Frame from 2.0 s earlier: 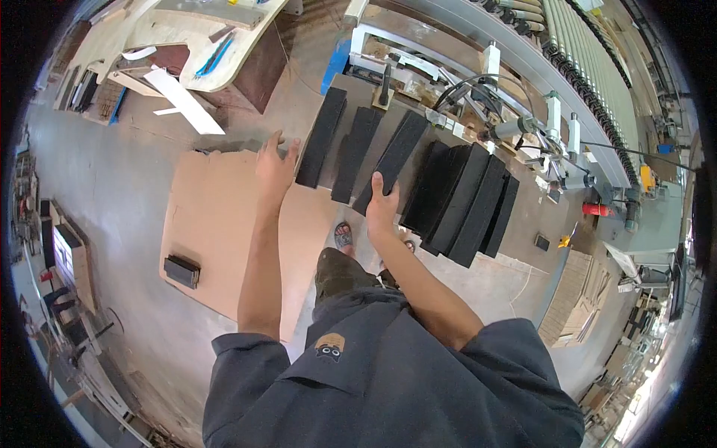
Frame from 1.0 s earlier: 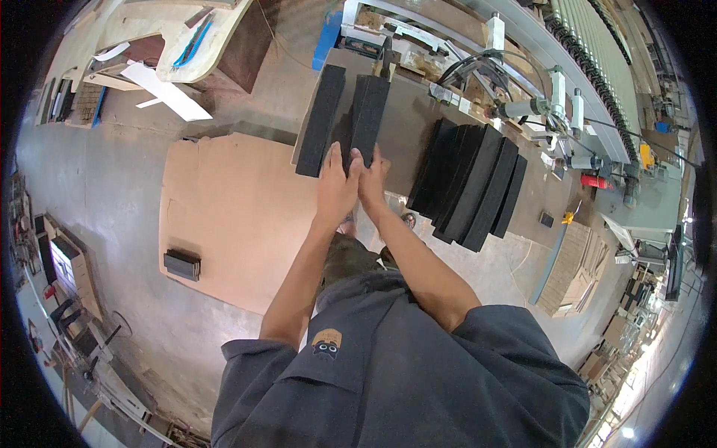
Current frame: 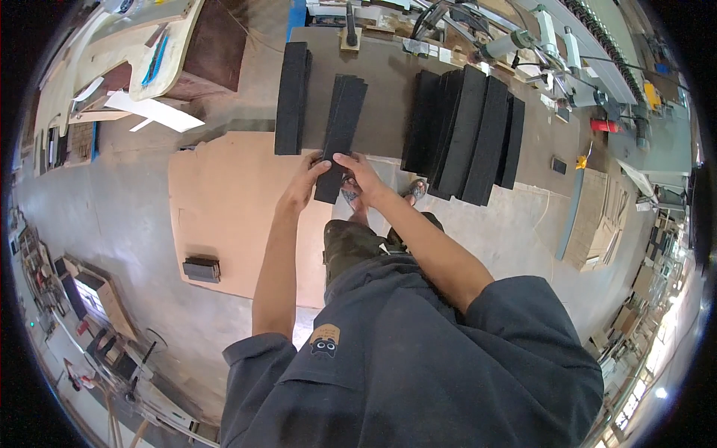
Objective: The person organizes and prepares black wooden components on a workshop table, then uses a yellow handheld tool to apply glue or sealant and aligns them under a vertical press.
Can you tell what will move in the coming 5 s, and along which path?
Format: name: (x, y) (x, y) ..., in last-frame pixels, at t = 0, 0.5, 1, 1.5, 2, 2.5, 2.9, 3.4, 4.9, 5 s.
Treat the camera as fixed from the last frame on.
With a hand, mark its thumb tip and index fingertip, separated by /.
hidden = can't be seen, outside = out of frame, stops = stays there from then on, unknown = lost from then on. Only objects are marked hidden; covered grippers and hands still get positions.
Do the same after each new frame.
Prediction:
bundle of black wooden strips with drilled ends: (341, 134) (330, 125) (314, 151) (342, 113) (355, 100) (363, 103) (361, 100) (359, 86) (530, 125) (531, 138)
left hand: (329, 162)/(326, 155) (336, 189)/(333, 131) (329, 192)/(329, 169) (339, 161)/(348, 128) (347, 153)/(353, 109) (359, 146)/(353, 88) (366, 151)/(342, 79) (363, 137)/(355, 79) (500, 137)/(443, 75) (508, 127)/(474, 82)
right hand: (336, 156)/(339, 155) (341, 188)/(353, 120) (344, 195)/(353, 124) (333, 163)/(366, 99) (355, 149)/(383, 79) (359, 146)/(389, 63) (351, 144)/(386, 67) (362, 127)/(383, 48) (574, 142)/(554, 118) (567, 155)/(547, 129)

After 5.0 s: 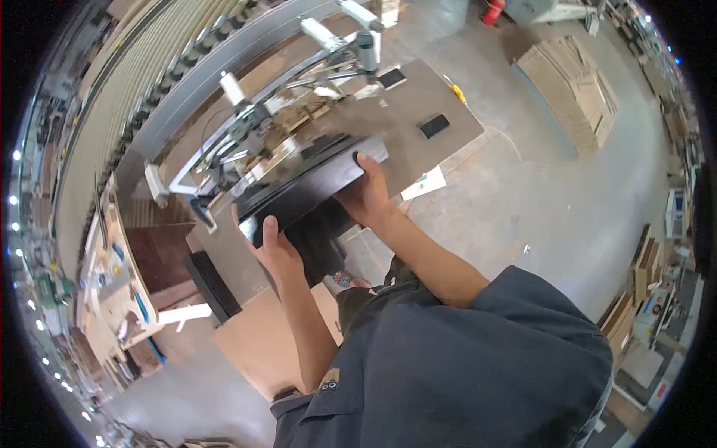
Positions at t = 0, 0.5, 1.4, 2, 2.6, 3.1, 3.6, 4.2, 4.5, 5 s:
bundle of black wooden strips with drilled ends: (314, 186) (388, 109) (373, 93) (348, 158) (229, 282) (240, 272) (227, 269) (221, 274) stops
left hand: (272, 218)/(243, 206) (396, 114)/(354, 68) (383, 94)/(341, 62) (328, 217)/(287, 212) (265, 323)/(260, 313) (265, 298)/(268, 300) (247, 297)/(249, 293) (231, 346)/(232, 336) (361, 242)/(348, 224) (354, 208)/(356, 220)
right hand: (361, 151)/(334, 148) (400, 152)/(368, 168) (429, 169)/(418, 175) (377, 119)/(345, 124) (209, 267)/(214, 265) (225, 259)/(235, 257) (212, 255)/(226, 255) (302, 194)/(300, 182) (387, 163)/(388, 167) (363, 197)/(370, 193)

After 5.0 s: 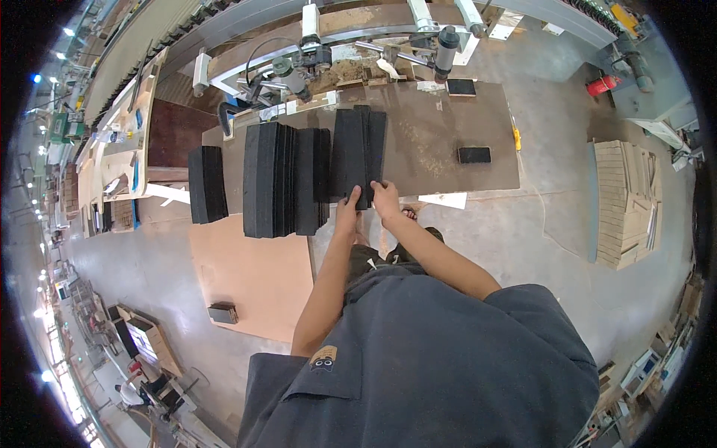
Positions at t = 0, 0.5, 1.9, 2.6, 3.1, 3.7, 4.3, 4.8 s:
bundle of black wooden strips with drilled ends: (362, 155) (358, 158) (373, 130) (397, 116) (383, 114) (402, 112) (390, 136) (401, 87)
left hand: (356, 187)/(355, 197) (356, 195)/(347, 195) (387, 161)/(358, 118) (407, 143)/(381, 100) (399, 141)/(368, 95) (411, 151)/(387, 104) (376, 150)/(357, 146) (416, 106)/(377, 74)
right hand: (372, 182)/(382, 181) (377, 164)/(387, 166) (378, 176)/(391, 139) (393, 145)/(395, 108) (388, 148)/(392, 94) (403, 150)/(407, 102) (391, 146)/(380, 145) (407, 170)/(384, 170)

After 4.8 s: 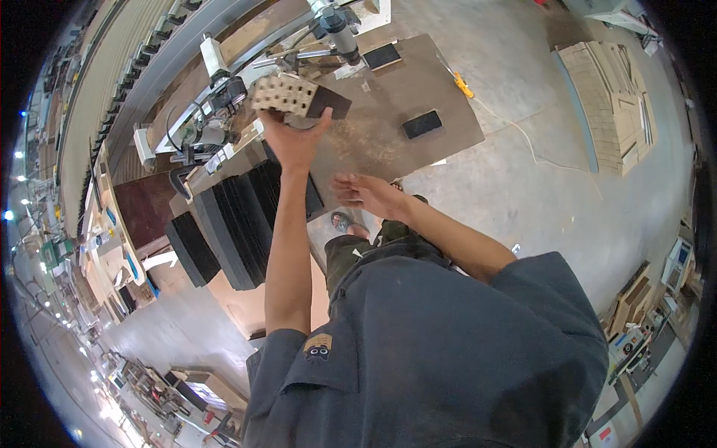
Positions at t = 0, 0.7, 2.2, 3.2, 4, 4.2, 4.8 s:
bundle of black wooden strips with drilled ends: (300, 100) (291, 118) (166, 266) (207, 239) stops
small stack of black wooden strips: (307, 193) (307, 193) (307, 193) (307, 193) (307, 193) (301, 159) (303, 165)
left hand: (329, 108)/(275, 94) (311, 120)/(267, 116) (214, 297)/(206, 271) (232, 258)/(244, 256) (213, 300)/(210, 297) (199, 301)/(193, 295) (323, 198)/(299, 195)
right hand: (350, 174)/(331, 179) (387, 169)/(380, 166) (175, 241)/(189, 213) (208, 217)/(220, 219) (274, 166)/(288, 149) (311, 172)/(321, 148) (321, 175)/(321, 152)

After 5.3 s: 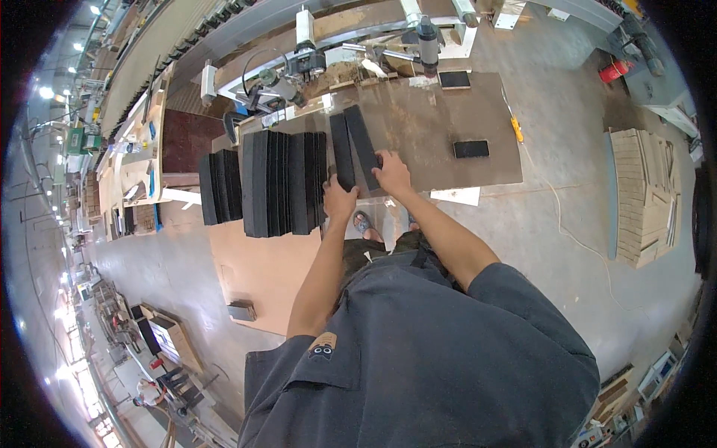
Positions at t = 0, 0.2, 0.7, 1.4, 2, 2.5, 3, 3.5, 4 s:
left hand: (360, 188)/(336, 174) (351, 190)/(327, 174) (369, 190)/(339, 170) (366, 183)/(336, 162) (321, 247)/(317, 245) (329, 234)/(331, 231) (344, 252)/(346, 244) (361, 148)/(404, 140) (437, 141)/(425, 111)
right hand: (374, 170)/(379, 154) (371, 176)/(375, 161) (364, 166)/(373, 152) (355, 152)/(371, 133) (327, 170)/(342, 161) (376, 184)/(379, 181) (483, 179)/(464, 177) (348, 192)/(339, 135) (463, 119)/(421, 114)

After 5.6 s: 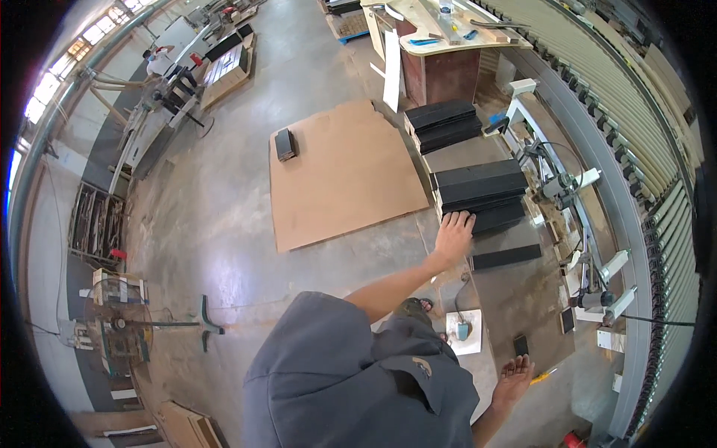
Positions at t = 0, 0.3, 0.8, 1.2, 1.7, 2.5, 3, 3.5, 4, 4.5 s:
yellow air blow gun with hose: (540, 377) (540, 377) (540, 377) (540, 377) (540, 377) (540, 377) (547, 396) (477, 364) (479, 287) (496, 322)
left hand: (471, 236)/(472, 215) (474, 237)/(476, 217) (467, 243)/(467, 217) (467, 243)/(468, 217) (468, 235)/(471, 214) (463, 229)/(468, 212) (491, 342)/(504, 321) (464, 370)/(485, 355) (475, 299)/(462, 288) (484, 331)/(477, 314)
right hand: (533, 364)/(525, 357) (533, 379)/(526, 372) (524, 372)/(517, 364) (516, 381)/(509, 373) (511, 391)/(507, 384) (531, 384)/(536, 385) (552, 386)/(549, 386) (487, 367)/(491, 364) (504, 375)/(497, 370) (501, 390)/(495, 383)

